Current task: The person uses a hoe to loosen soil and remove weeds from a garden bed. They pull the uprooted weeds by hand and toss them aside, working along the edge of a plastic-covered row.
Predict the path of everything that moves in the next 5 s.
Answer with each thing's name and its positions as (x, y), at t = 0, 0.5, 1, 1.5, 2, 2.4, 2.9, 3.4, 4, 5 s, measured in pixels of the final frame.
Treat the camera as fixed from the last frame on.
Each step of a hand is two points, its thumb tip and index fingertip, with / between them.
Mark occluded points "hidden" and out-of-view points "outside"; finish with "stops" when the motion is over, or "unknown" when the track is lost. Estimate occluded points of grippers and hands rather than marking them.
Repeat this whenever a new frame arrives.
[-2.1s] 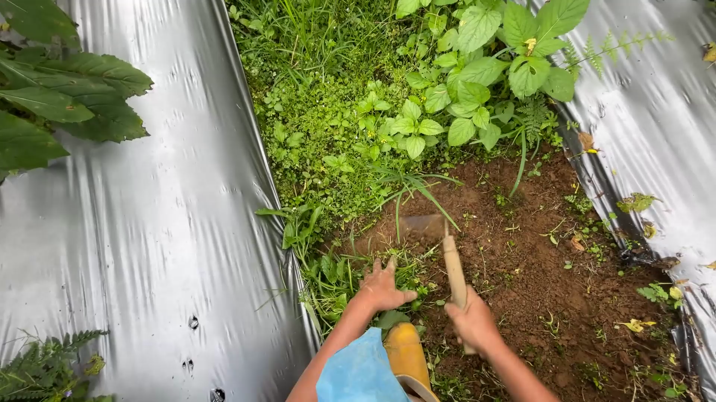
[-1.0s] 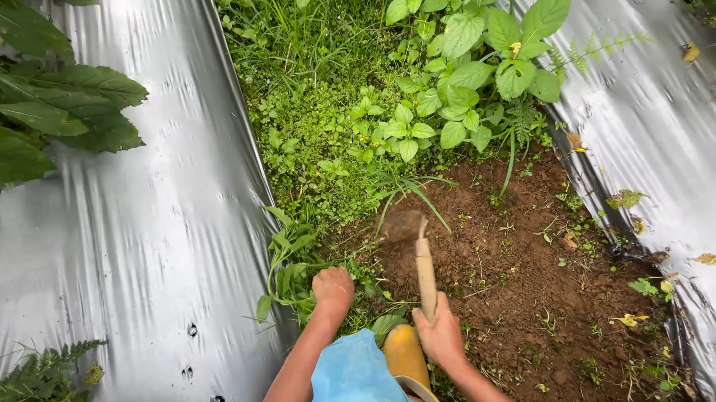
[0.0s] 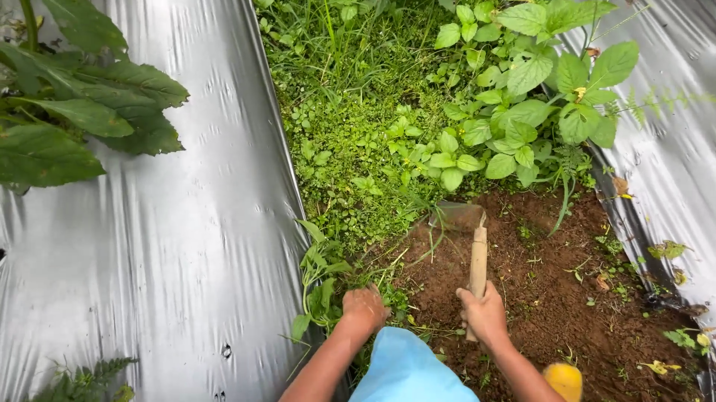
small hoe with wooden handle: (479, 250) (463, 260) (458, 254) (460, 235) (454, 233) (449, 235) (444, 239) (443, 254) (444, 241) (459, 245)
long-bladed grass tuft: (423, 212) (436, 214) (392, 197) (391, 203) (388, 206) (383, 206) (382, 208) (382, 208) (380, 205) (378, 203)
bunch of small uprooted weeds: (364, 297) (361, 319) stops
left hand: (391, 309)/(372, 288) (410, 265)/(406, 258) (380, 233)/(405, 207) (382, 241)/(388, 235) (388, 235)/(389, 236) (384, 236)/(386, 237) (381, 236)/(383, 239) (376, 243)/(383, 240) (373, 241)/(381, 237) (368, 243)/(377, 238)
right hand: (459, 292)/(464, 289) (430, 290)/(437, 290) (434, 291)/(439, 287) (433, 271)/(438, 271) (431, 270)/(437, 269) (426, 272)/(432, 274) (422, 274)/(428, 275) (412, 293)/(418, 291) (420, 277)/(426, 277) (427, 281)/(430, 283)

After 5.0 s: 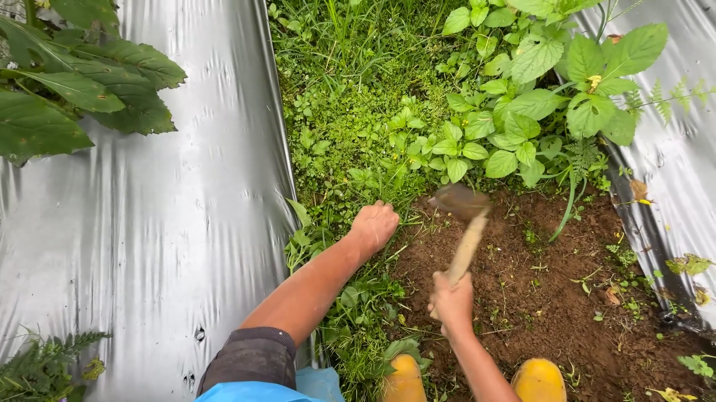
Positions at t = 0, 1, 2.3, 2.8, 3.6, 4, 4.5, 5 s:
small hoe with wooden handle: (471, 239) (450, 234) (464, 229) (439, 272) (463, 241) (466, 230) (430, 239) (427, 287)
long-bladed grass tuft: (387, 192) (383, 194) (389, 215) (387, 217) (377, 235) hidden hidden hidden
left hand: (375, 233)/(385, 228) (379, 228)/(380, 227) (374, 258)/(384, 248) (386, 243)/(418, 233) (369, 270)/(366, 269) (375, 273)/(370, 263) (361, 264)/(372, 259) (373, 267)/(400, 249)
right hand: (436, 275)/(439, 277) (428, 275)/(433, 274) (434, 267)/(442, 263) (420, 320)/(430, 311) (435, 283)/(439, 282) (437, 267)/(442, 265) (417, 285)/(423, 279) (413, 336)/(418, 333)

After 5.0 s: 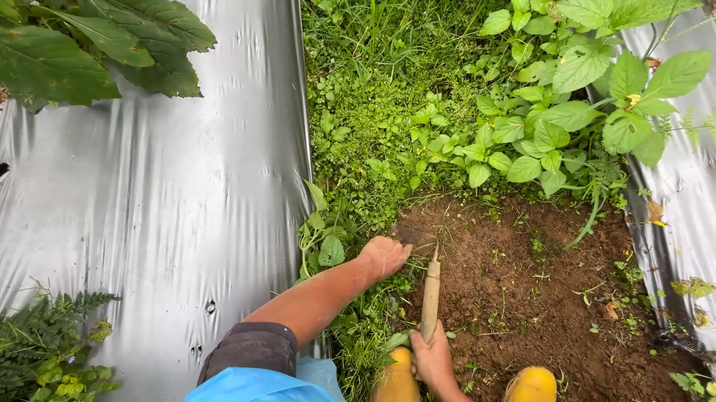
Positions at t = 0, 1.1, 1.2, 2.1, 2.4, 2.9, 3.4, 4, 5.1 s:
small hoe with wooden handle: (432, 284) (451, 240) (444, 245) (435, 250) (426, 284) (467, 254) (438, 263) (416, 290) (420, 243)
left hand: (379, 259)/(408, 244) (375, 285)/(378, 278) (373, 283)/(378, 277) (379, 277)/(397, 259) (377, 280)/(399, 253) (379, 287)/(378, 284) (375, 288)/(380, 280) (380, 289)/(392, 268) (392, 282)/(373, 274)
right hand: (414, 330)/(418, 328) (430, 287)/(436, 281) (431, 293)/(436, 287) (424, 300)/(434, 285) (416, 338)/(424, 328) (438, 299)/(446, 298) (425, 316)/(433, 303) (407, 347)/(412, 334) (409, 291)/(415, 285)

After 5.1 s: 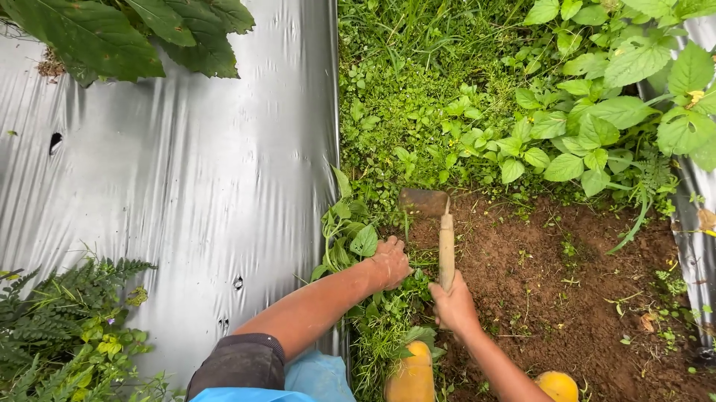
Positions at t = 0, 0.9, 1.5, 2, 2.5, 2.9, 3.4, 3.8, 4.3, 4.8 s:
small hoe with wooden handle: (446, 237) (451, 228) (461, 216) (472, 205) (456, 206) (446, 242) (444, 264) (461, 220) (467, 209) (459, 209)
left hand: (414, 275)/(395, 266) (414, 275)/(398, 264) (423, 259)/(402, 250) (412, 253)/(401, 241) (405, 247)/(411, 234) (412, 247)/(429, 224) (391, 260)/(407, 249) (398, 261)/(395, 248) (385, 240)/(391, 219) (388, 238)/(392, 222)
right hand: (433, 285)/(438, 279) (437, 277)/(443, 274) (443, 262)/(449, 261) (451, 247)/(457, 247) (439, 249)/(444, 246) (431, 293)/(437, 281) (431, 315)/(438, 306) (447, 268)/(452, 265) (444, 252)/(450, 250) (447, 256)/(453, 254)

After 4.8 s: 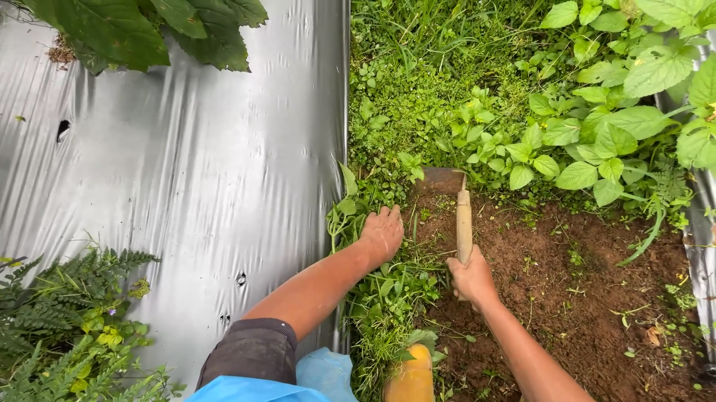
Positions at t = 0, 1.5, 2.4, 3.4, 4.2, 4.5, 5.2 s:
small hoe with wooden handle: (464, 212) (448, 226) (438, 209) (460, 230) (420, 226) (430, 214) (413, 214)
left hand: (391, 239)/(396, 223) (395, 269)/(393, 252) (382, 246)/(379, 237) (409, 279)/(400, 257) (402, 276)/(392, 257) (397, 275)/(388, 255) (376, 262)/(372, 243)
right hand: (451, 260)/(457, 257) (436, 274)/(442, 271) (424, 253)/(427, 250) (440, 278)/(444, 276) (417, 275)/(421, 267) (417, 262)/(421, 255) (405, 264)/(406, 258)

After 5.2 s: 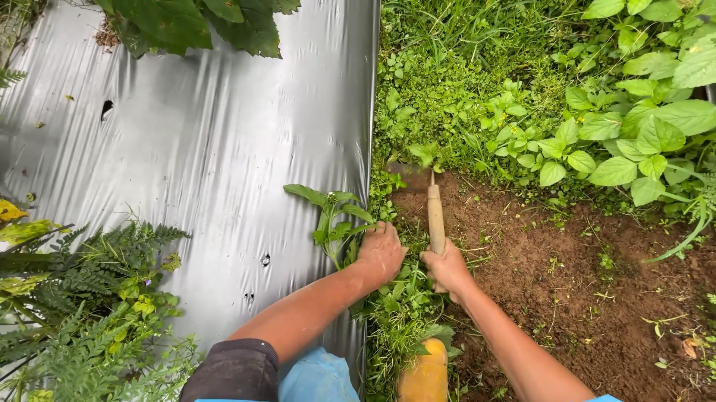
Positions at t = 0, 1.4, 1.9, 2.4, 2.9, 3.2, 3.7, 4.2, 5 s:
small hoe with wooden handle: (435, 208) (440, 256) (449, 228) (447, 225) (442, 251) (441, 249) (551, 215) (522, 205) (528, 195)
broad-leaved weed stalk: (331, 214) (325, 203) (312, 244) (308, 235) stops
bunch of small uprooted weeds: (405, 297) (405, 297) (406, 291) (407, 290) (408, 290) (410, 281) stops
left hand: (396, 254)/(392, 235) (381, 224)/(379, 222) (388, 276)/(382, 274) (386, 270)/(390, 255) (388, 264)/(394, 251) (398, 241)/(402, 233) (430, 195)/(423, 204) (464, 181)/(472, 177) (448, 197)/(448, 198)
right hand: (425, 257)/(425, 252) (444, 311)/(450, 286) (435, 276)/(436, 271) (433, 278)/(437, 264) (447, 306)/(448, 295) (438, 307)/(441, 285) (503, 251)/(512, 255) (486, 242)/(491, 242) (496, 233)/(501, 233)

